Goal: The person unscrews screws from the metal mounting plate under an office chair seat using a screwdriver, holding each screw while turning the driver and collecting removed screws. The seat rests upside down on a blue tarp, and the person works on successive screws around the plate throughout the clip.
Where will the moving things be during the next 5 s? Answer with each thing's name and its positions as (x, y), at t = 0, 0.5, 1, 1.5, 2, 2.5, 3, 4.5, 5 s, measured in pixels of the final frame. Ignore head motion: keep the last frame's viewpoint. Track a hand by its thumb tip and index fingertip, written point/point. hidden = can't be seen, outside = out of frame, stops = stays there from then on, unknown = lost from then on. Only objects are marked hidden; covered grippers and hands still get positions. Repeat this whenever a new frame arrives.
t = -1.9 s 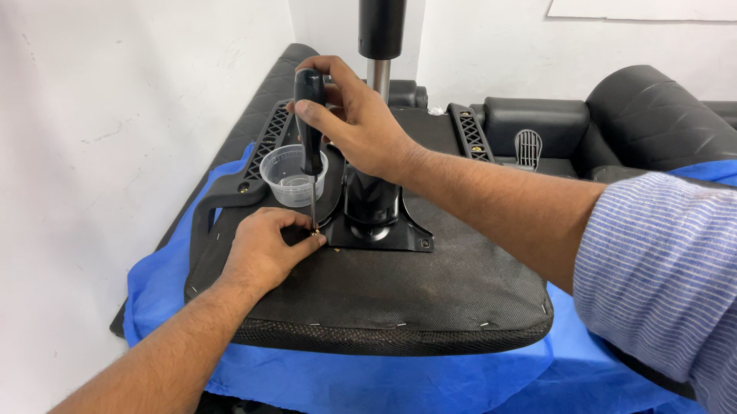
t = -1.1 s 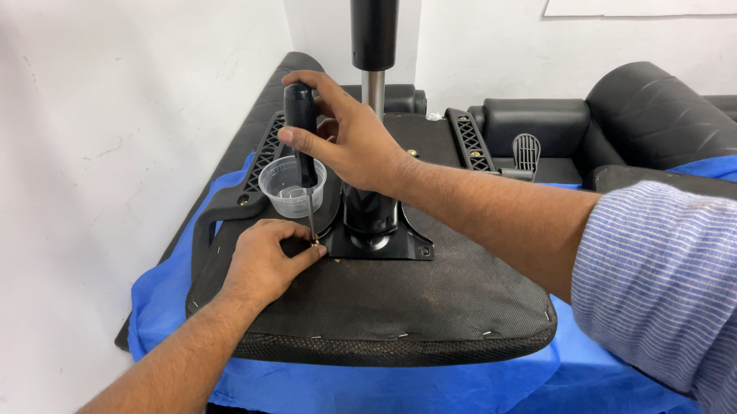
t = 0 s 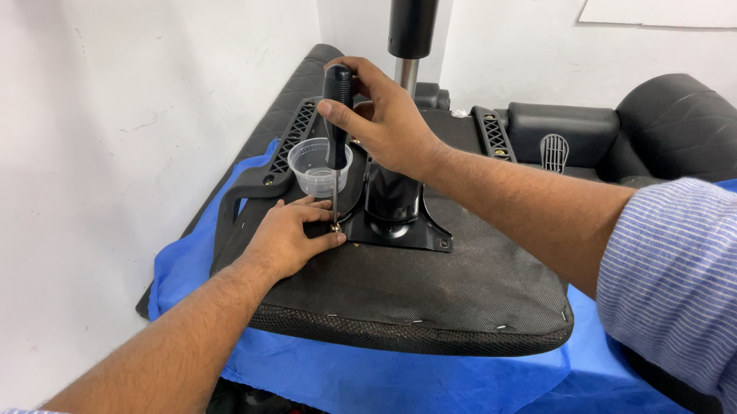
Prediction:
right hand: (323, 109)/(330, 71) (326, 108)/(339, 79) (328, 108)/(330, 71) (334, 101)/(337, 61) (320, 113)/(336, 82) (326, 106)/(335, 89) (330, 99)/(337, 77) (329, 110)/(336, 66) (328, 104)/(333, 64)

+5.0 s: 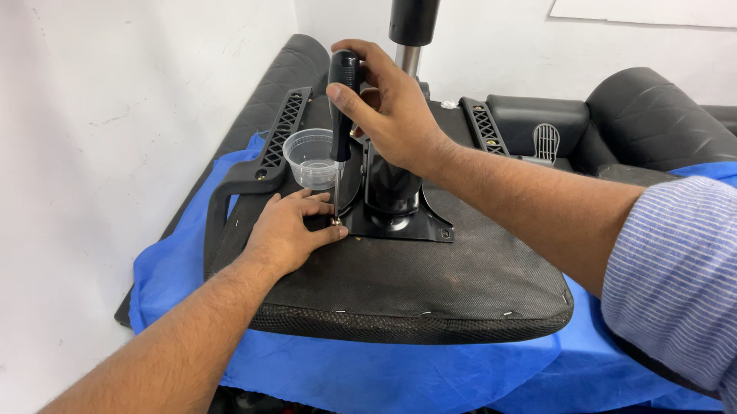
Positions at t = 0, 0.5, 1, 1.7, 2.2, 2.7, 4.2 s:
right hand: (334, 94)/(337, 52) (330, 102)/(335, 49) (326, 110)/(331, 46) (347, 83)/(336, 55) (358, 71)/(353, 57) (353, 75)/(360, 70) (349, 89)/(344, 63)

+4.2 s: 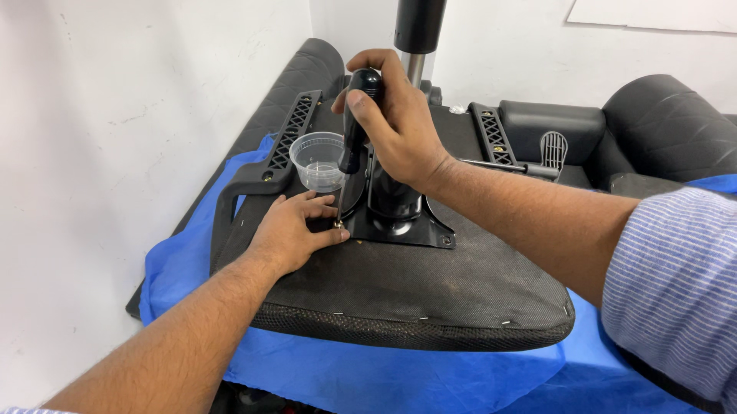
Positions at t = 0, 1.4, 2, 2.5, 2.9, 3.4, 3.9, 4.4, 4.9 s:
black-handled screwdriver: (354, 144) (352, 140) (344, 139) (342, 141) (345, 138) (349, 137) (346, 139) stops
right hand: (354, 94)/(351, 68) (353, 102)/(360, 61) (347, 111)/(345, 56) (346, 117)/(348, 61) (341, 118)/(344, 50) (350, 124)/(341, 49) (338, 121)/(341, 51) (328, 124)/(336, 57) (336, 128)/(339, 58)

